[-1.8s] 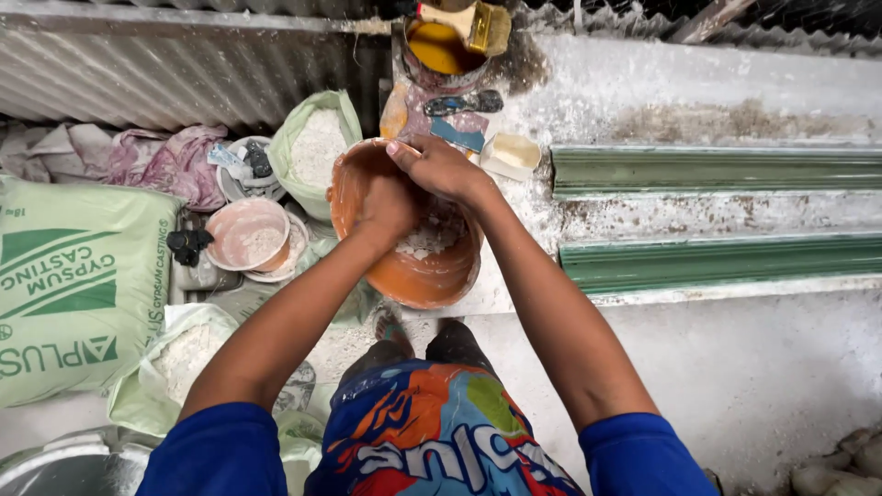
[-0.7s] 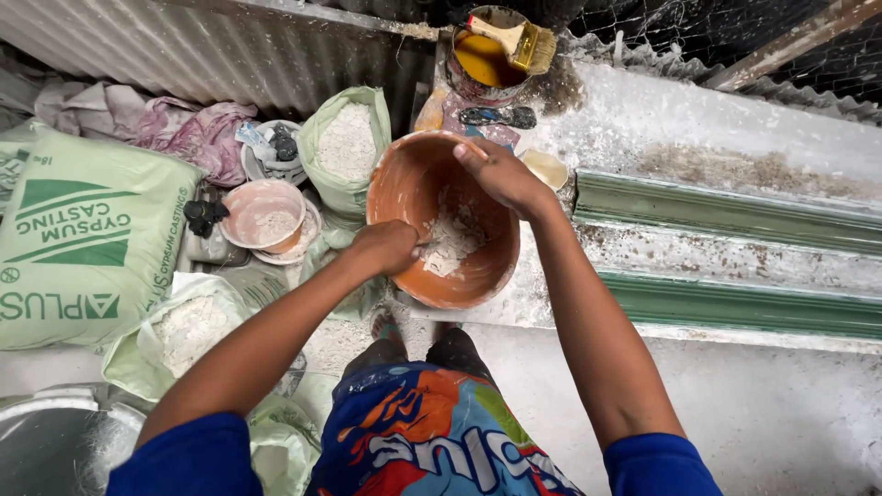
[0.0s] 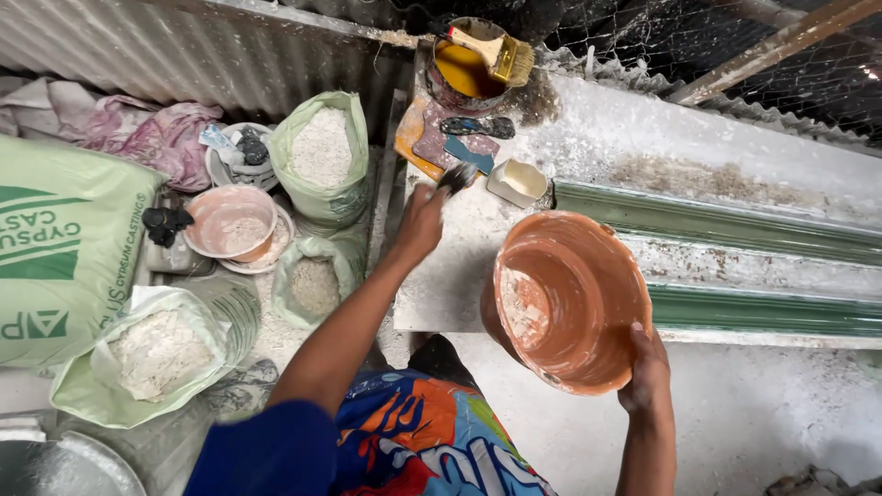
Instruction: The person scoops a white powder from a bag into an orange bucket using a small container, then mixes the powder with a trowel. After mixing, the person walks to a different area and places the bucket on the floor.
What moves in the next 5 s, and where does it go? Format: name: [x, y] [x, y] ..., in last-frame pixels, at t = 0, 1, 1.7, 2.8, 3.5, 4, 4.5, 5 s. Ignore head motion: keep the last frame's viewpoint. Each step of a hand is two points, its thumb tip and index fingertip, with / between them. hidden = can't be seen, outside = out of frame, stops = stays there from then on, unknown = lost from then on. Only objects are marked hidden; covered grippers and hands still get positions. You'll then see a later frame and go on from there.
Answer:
orange plastic bucket: [568, 302] [298, 330] [308, 268] [460, 252] [523, 245] stops
dark patterned hand scraper: [452, 183] [468, 160] stops
left hand: [432, 213]/[446, 188] [216, 357]/[262, 372] [342, 310]/[294, 269] [376, 247]/[385, 228] [444, 181]/[447, 168] [496, 100]/[491, 92] [492, 48]/[461, 52] [496, 58]/[482, 62]
right hand: [640, 329]/[629, 313] [377, 269]/[372, 292] [397, 263]/[387, 268] [525, 256]/[519, 214] [587, 235]/[589, 201] [577, 214]/[573, 187] [570, 218]/[566, 193] [572, 218]/[567, 194]

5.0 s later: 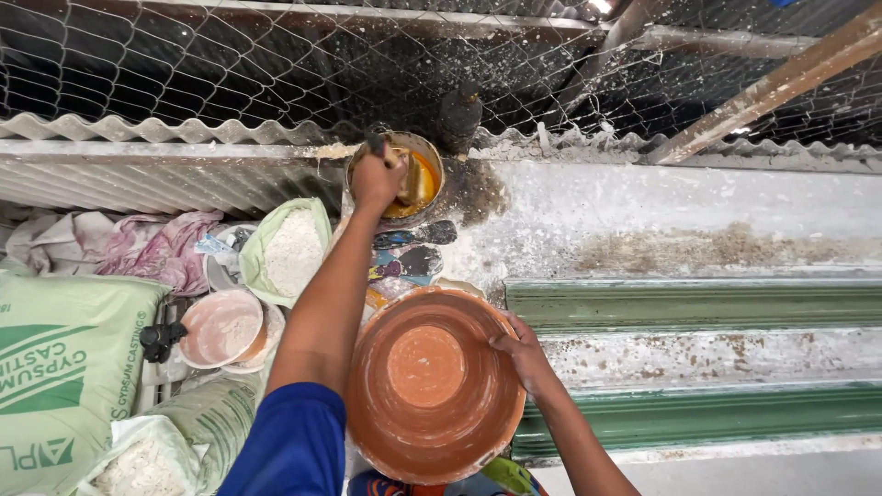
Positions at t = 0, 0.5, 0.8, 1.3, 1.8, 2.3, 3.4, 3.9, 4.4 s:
orange plastic bucket: [433, 382] [429, 380] [432, 383] [401, 380] [356, 439] [345, 441] [356, 456] [358, 466] [351, 460]
wide wooden-handled paintbrush: [395, 168] [391, 150] [371, 173] [225, 341] [368, 415] [360, 404] [369, 449] [378, 409] [327, 445]
left hand: [404, 167]/[394, 171] [397, 161]/[402, 149] [378, 185]/[376, 177] [204, 336]/[224, 298] [367, 406]/[359, 406] [352, 390]/[350, 393] [396, 464]/[375, 453] [407, 418]/[403, 421] [346, 447]/[342, 433]
right hand: [493, 344]/[492, 311] [496, 341]/[504, 312] [490, 341]/[504, 316] [472, 397]/[476, 377] [430, 483]/[422, 406] [418, 494]/[408, 428] outside/[442, 440] outside/[434, 452] outside/[429, 447]

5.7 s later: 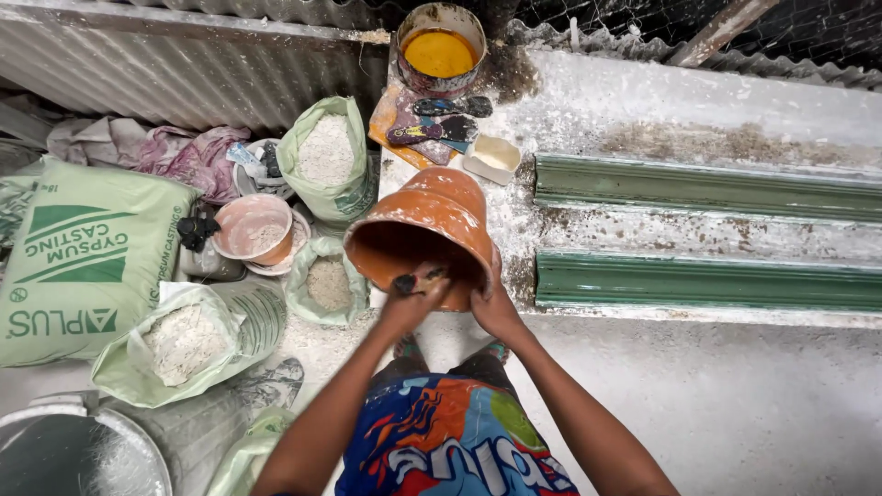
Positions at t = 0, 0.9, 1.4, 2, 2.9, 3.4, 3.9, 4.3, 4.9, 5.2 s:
orange plastic bucket: [425, 234] [419, 237] [420, 237] [418, 235] [415, 236] [414, 253] [424, 249] [430, 254] [424, 261] [425, 269]
wide wooden-handled paintbrush: [419, 281] [412, 275] [409, 273] [410, 264] [381, 271] [412, 246] [440, 249] [433, 242] [442, 266] [462, 258]
left hand: [443, 280]/[435, 268] [454, 259]/[445, 258] [423, 281]/[422, 278] [418, 263]/[407, 262] [395, 266]/[388, 263] [444, 246]/[435, 232] [454, 264]/[446, 257] [442, 250]/[432, 257] [433, 245]/[431, 252] [456, 250]/[449, 255]
right hand: [471, 286]/[486, 242] [474, 298]/[487, 237] [472, 293]/[488, 236] [472, 284]/[481, 221] [468, 293]/[483, 239] [466, 251]/[482, 217] [474, 209]/[458, 188] [463, 198]/[449, 179] [434, 212]/[418, 197] [424, 217]/[408, 204]

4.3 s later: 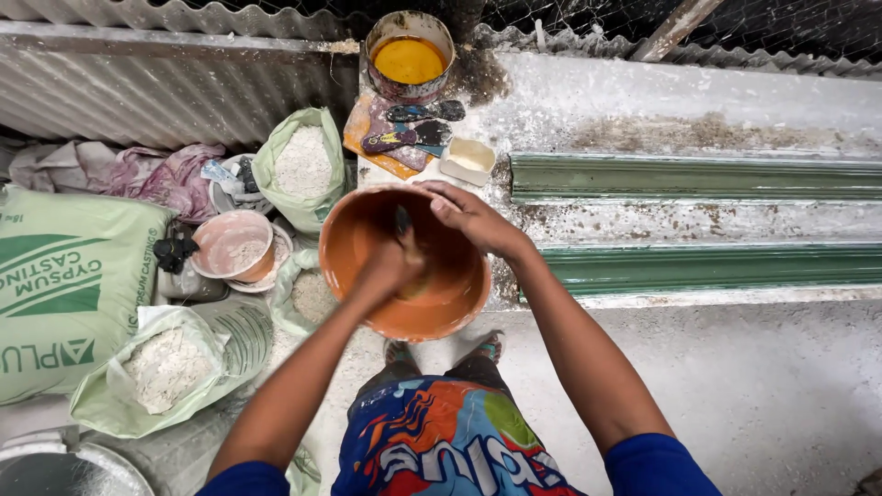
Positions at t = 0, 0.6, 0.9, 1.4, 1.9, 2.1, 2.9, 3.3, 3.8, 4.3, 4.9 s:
orange plastic bucket: [405, 260] [399, 269] [401, 276] [397, 269] [398, 262] [405, 253] [444, 213] [446, 218] [441, 216] [445, 194] [540, 287]
wide wooden-handled paintbrush: [409, 248] [420, 271] [440, 262] [420, 277] [428, 259] [414, 258] [399, 47] [410, 37] [416, 40] [413, 26] [413, 26]
left hand: [419, 255]/[410, 263] [411, 252]/[409, 259] [434, 254]/[428, 260] [417, 276]/[414, 276] [426, 267]/[416, 272] [411, 238]/[405, 245] [407, 44]/[393, 48] [412, 33]/[413, 46] [396, 46]/[395, 51] [349, 222]/[360, 220] [482, 227]/[485, 235]
right hand: [434, 203]/[419, 185] [405, 219]/[389, 205] [395, 225]/[380, 212] [391, 220]/[378, 206] [394, 207]/[381, 194] [395, 198]/[379, 188] [485, 160]/[477, 150] [484, 180]/[473, 169] [484, 176]/[473, 157] [506, 197]/[494, 210] [589, 327]/[586, 307]

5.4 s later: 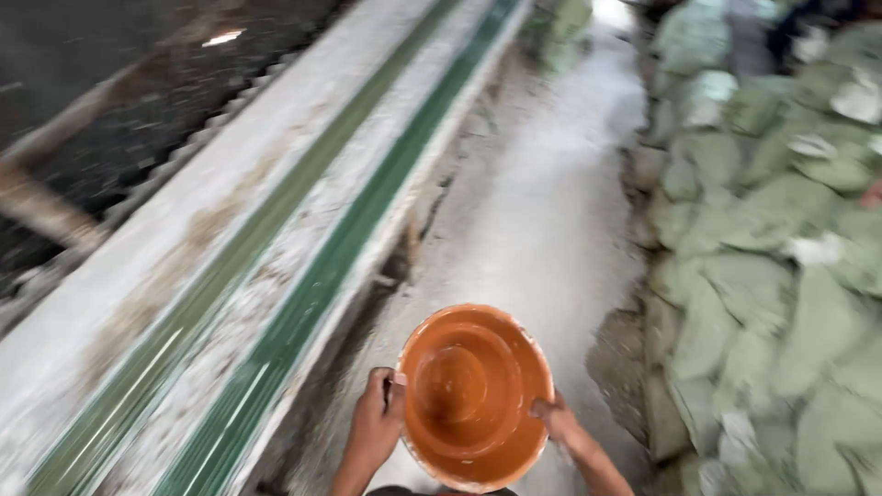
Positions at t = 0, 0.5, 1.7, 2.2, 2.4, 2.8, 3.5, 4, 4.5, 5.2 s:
orange plastic bucket: [473, 395] [560, 274] outside outside outside outside outside outside outside outside
left hand: [394, 385]/[392, 381] [516, 248]/[509, 243] [600, 10]/[590, 13] outside outside outside outside outside outside outside
right hand: [533, 410]/[523, 393] [603, 318]/[598, 306] [663, 21]/[657, 24] outside outside outside outside outside outside outside

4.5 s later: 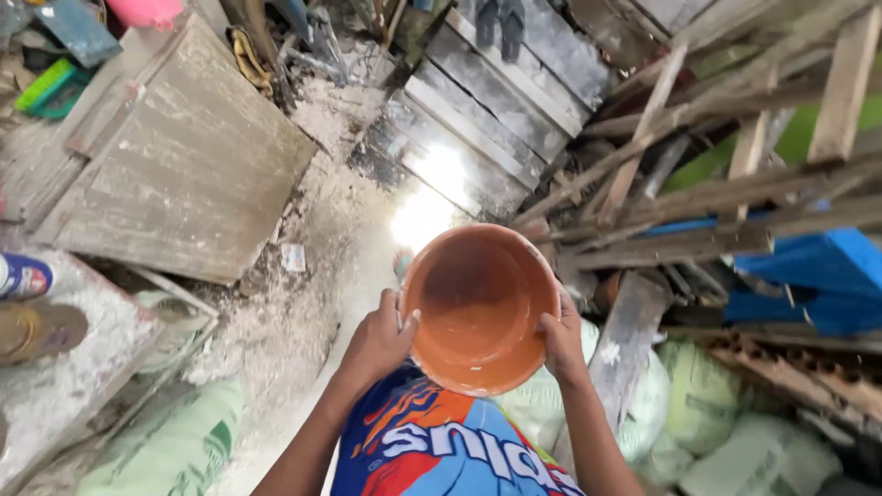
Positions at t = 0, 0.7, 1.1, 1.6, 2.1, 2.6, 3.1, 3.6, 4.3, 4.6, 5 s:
orange plastic bucket: [480, 310] [544, 1] outside outside outside [373, 120] [350, 202] [356, 162] stops
pink plastic water dipper: [146, 10] [146, 10] [146, 10] [146, 10] [146, 10] [146, 10] [146, 10] [146, 10] [155, 11] [193, 23] [333, 87]
left hand: [417, 316]/[400, 309] [500, 10]/[476, 21] outside [516, 1]/[494, 23] [491, 31]/[470, 56] [422, 127]/[425, 140] [366, 178]/[379, 188] [340, 128]/[343, 142] [182, 40]/[173, 42] [254, 57]/[231, 46] [356, 93]/[355, 100]
right hand: [539, 327]/[546, 284] [590, 25]/outside outside outside outside [347, 72]/[336, 84] [341, 102]/[332, 114] [340, 42]/[335, 50] [339, 14]/[332, 30] [341, 22]/[333, 31] [337, 32]/[328, 34]

